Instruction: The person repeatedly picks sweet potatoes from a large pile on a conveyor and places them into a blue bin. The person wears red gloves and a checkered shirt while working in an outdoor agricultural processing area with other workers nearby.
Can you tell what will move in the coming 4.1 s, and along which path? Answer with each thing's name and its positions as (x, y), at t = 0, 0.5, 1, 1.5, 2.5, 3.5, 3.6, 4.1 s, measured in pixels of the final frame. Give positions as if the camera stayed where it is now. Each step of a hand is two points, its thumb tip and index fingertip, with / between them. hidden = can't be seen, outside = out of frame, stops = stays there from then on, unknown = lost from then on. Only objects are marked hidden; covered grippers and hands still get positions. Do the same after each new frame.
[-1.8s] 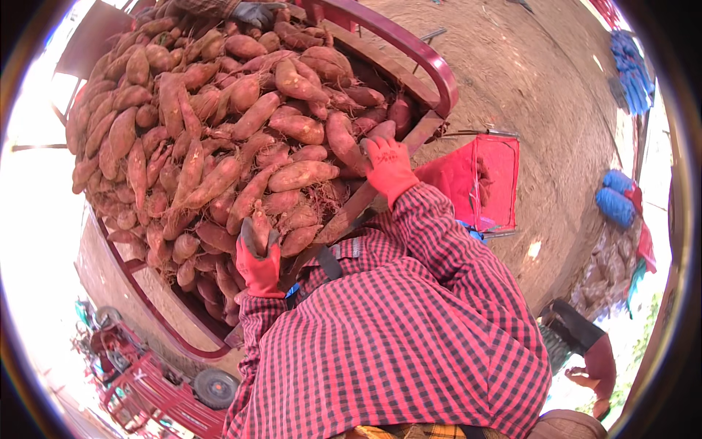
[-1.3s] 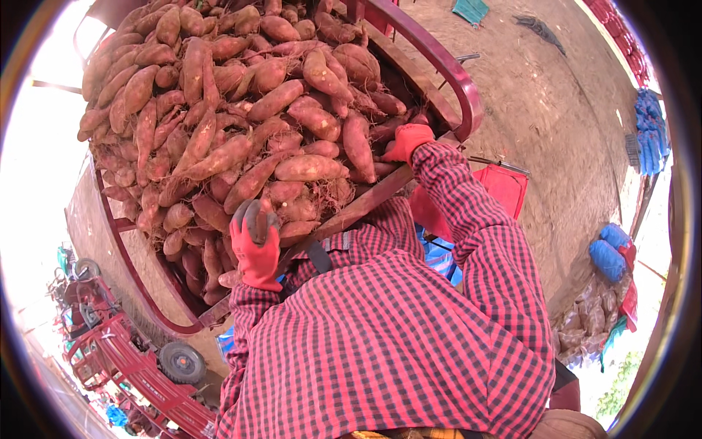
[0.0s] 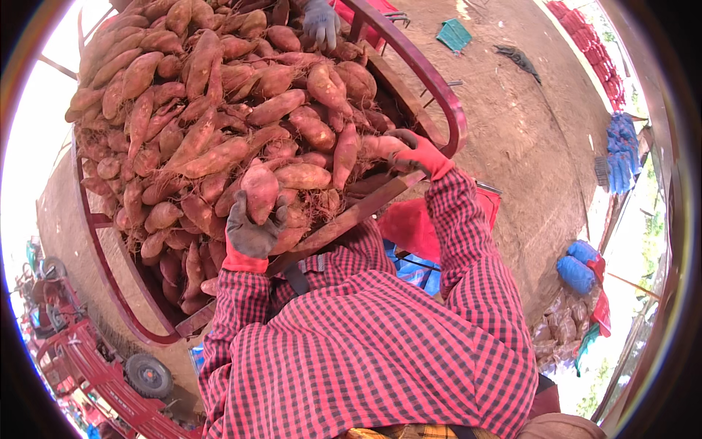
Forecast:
plump pink sweet potato: (260, 191) (250, 196) (224, 205) (229, 204) (206, 225) hidden hidden hidden
small slim sweet potato: (382, 147) (358, 146) (256, 213) (261, 205) (233, 225) hidden hidden hidden
left hand: (236, 196)/(258, 183) (220, 199)/(264, 181) (268, 218)/(251, 198) (278, 213)/(254, 185) (183, 243)/(204, 208) (223, 359)/(229, 353) (191, 334)/(192, 325) (255, 177)/(248, 163)
right hand: (391, 155)/(384, 138) (353, 150)/(353, 138) (329, 109)/(352, 85) (369, 131)/(388, 114) (266, 103)/(264, 67) (211, 306)/(208, 287) (234, 221)/(235, 191) (289, 142)/(298, 126)

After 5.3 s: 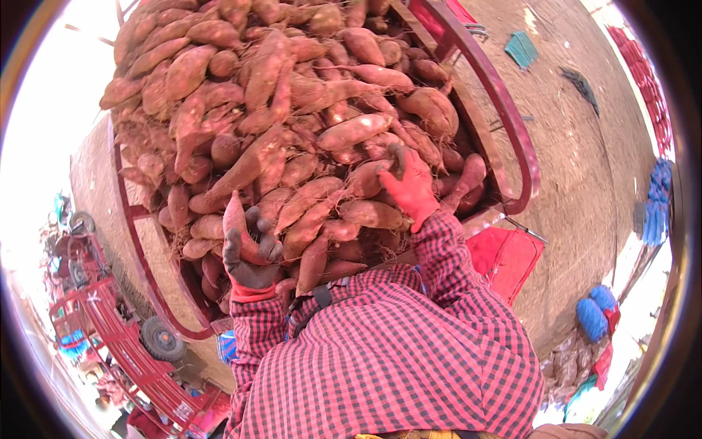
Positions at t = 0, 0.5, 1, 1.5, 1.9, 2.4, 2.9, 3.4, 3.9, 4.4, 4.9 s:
curved pointed sweet potato: (239, 228) (241, 242) (238, 244) (213, 249) (196, 329) (264, 365) hidden hidden hidden hidden hidden
tapered sweet potato: hidden hidden (283, 123) (225, 230) (197, 310) (273, 361) hidden hidden hidden hidden hidden
long reddish sweet potato: hidden hidden hidden hidden hidden (263, 123) (236, 277) (218, 304) (204, 293) (230, 359) (263, 374)
long tapered sweet potato: hidden hidden hidden hidden hidden hidden hidden hidden (202, 269) (230, 341) (259, 361)
left hand: (225, 235)/(244, 200) (211, 249)/(242, 218) (212, 247)/(238, 211) (194, 258)/(215, 226) (183, 336)/(184, 301) (249, 365)/(253, 357) (219, 269)/(236, 253) (200, 309)/(212, 278) (187, 299)/(192, 265) (208, 360)/(218, 334) (247, 380)/(248, 362)
right hand: (377, 175)/(392, 146) (281, 158)/(270, 144) (315, 137)/(323, 123) (288, 301)/(296, 277) (233, 99)/(234, 74) (283, 143)/(268, 129) (233, 218)/(235, 187) (247, 200)/(236, 173) (214, 263)/(213, 242) (219, 159)/(203, 148) (193, 258)/(180, 233)

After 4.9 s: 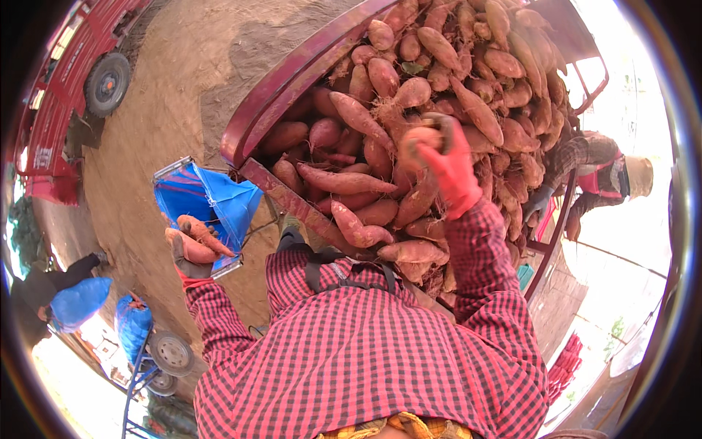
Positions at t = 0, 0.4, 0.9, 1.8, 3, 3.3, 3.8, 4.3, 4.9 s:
long reddish sweet potato: (192, 248) (198, 232) hidden hidden hidden hidden hidden hidden hidden
thick pink sweet potato: hidden hidden hidden (388, 147) (307, 123) (164, 177) (186, 216) hidden hidden
oblong red sweet potato: hidden hidden hidden hidden (346, 136) (191, 162) (206, 219) hidden hidden
long pointed sweet potato: (477, 110) (477, 110) (477, 110) (477, 110) (428, 124) (409, 120) (409, 120) hidden hidden
elongated sweet potato: hidden hidden hidden hidden hidden hidden (467, 135) (379, 134) (408, 103)
short orange-pink sweet potato: hidden hidden hidden hidden hidden hidden (444, 49) (444, 49) (419, 71)
left hand: (169, 235)/(190, 220) (181, 228)/(189, 230) (357, 147)/(372, 134) (397, 149)/(399, 159) (307, 101)/(320, 124) (156, 153)/(174, 165) (181, 196)/(188, 197) (379, 103)/(400, 122) (394, 78)/(418, 74)
right hand: (410, 142)/(423, 116) (320, 236)/(327, 198) (444, 180)/(438, 167) (390, 201)/(379, 190) (450, 107)/(447, 109) (426, 122)/(439, 122) (470, 135)/(457, 124) (453, 87)/(462, 79) (441, 69)/(439, 69)

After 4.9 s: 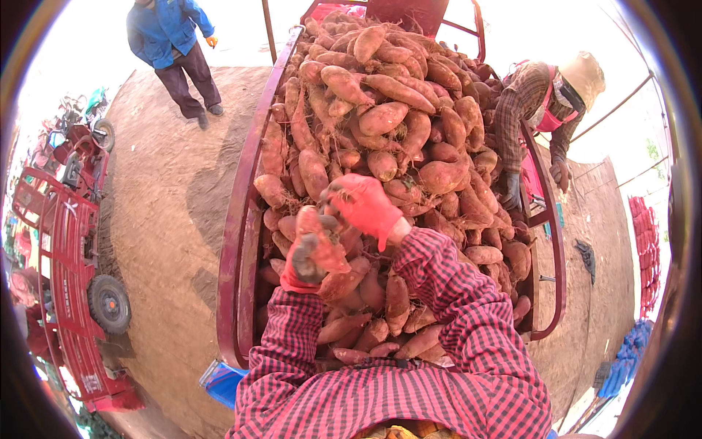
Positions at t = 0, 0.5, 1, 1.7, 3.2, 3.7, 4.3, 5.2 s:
elongated sweet potato: (327, 252) (301, 275) (294, 306) (259, 393) hidden hidden hidden hidden
short orange-pink sweet potato: (311, 224) (309, 241) (265, 290) hidden hidden hidden hidden hidden
oval sweet potato: (384, 117) (379, 111) (292, 260) hidden hidden hidden hidden hidden
large pale sweet potato: hidden hidden hidden hidden (388, 162) (388, 213) (273, 396) hidden
slender reddish sweet potato: hidden hidden hidden hidden (297, 111) (346, 211) (277, 417) hidden
left hand: (299, 246)/(318, 215) (269, 276)/(293, 255) (281, 302)/(277, 263) (223, 398)/(229, 394) (309, 128)/(292, 132) (359, 229)/(362, 211) (201, 430)/(195, 424) (352, 247)/(330, 225)
right hand: (329, 198)/(329, 195) (339, 93)/(357, 78) (311, 288)/(300, 251) (318, 380)/(298, 359) (392, 191)/(392, 181) (379, 263)/(378, 234) (298, 419)/(285, 400) (396, 316)/(391, 305)

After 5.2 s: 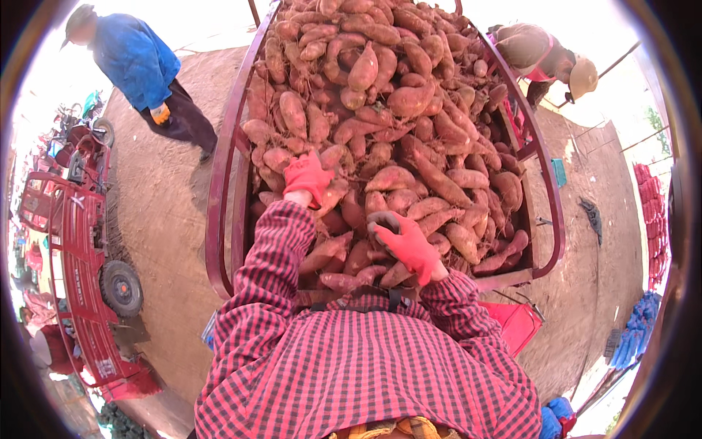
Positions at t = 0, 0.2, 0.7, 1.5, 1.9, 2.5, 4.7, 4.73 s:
narrow pink sweet potato: hidden hidden hidden (436, 124) (351, 128) (236, 359) hidden hidden
stout sweet potato: hidden hidden hidden (352, 50) (313, 119) (215, 371) hidden hidden
left hand: (333, 175)/(312, 158) (337, 178)/(319, 161) (344, 183)/(325, 169) (351, 61)/(342, 57) (331, 135)/(339, 128) (223, 356)/(225, 350) (396, 266)/(392, 234) (396, 266)/(392, 235)
right hand: (374, 229)/(371, 223) (348, 153)/(350, 145) (328, 41)/(318, 27) (429, 128)/(431, 116) (355, 132)/(360, 120) (420, 219)/(413, 212) (435, 274)/(436, 248) (436, 273)/(438, 247)

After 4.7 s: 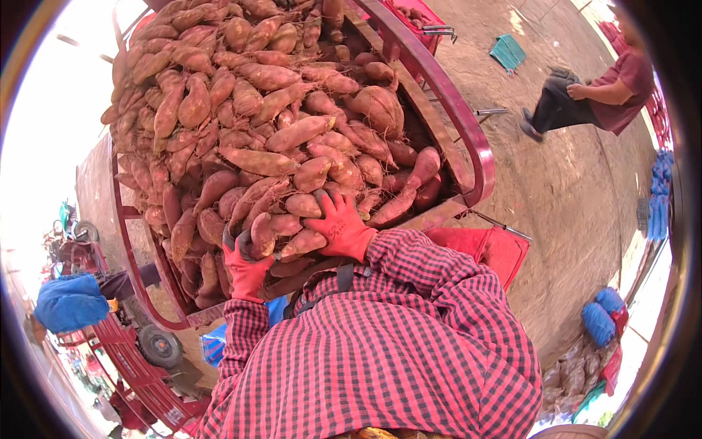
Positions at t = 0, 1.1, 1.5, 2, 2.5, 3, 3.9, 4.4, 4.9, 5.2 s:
small red sweet potato: hidden hidden hidden (358, 135) (363, 258) (493, 265) hidden hidden hidden hidden
knobby pink sweet potato: hidden hidden hidden hidden hidden hidden (267, 208) (219, 254) (209, 357) hidden
smooth oblong sweet potato: hidden hidden hidden hidden hidden hidden (349, 195) (250, 237) (221, 355) hidden
left hand: (272, 258)/(250, 233) (271, 240)/(265, 228) (276, 221)/(272, 208) (276, 203)/(276, 186) (362, 227)/(369, 224) (345, 277)/(347, 256) (270, 227)/(270, 197) (200, 268)/(238, 236) (203, 352)/(212, 342) (212, 343)/(218, 342)
right hand: (320, 248)/(305, 222) (349, 144)/(347, 136) (321, 117)/(336, 101) (366, 160)/(380, 146) (361, 278)/(370, 262) (501, 261)/(509, 258) (350, 207)/(361, 193) (289, 257)/(292, 240) (279, 307)/(281, 295) (291, 271)/(292, 256)

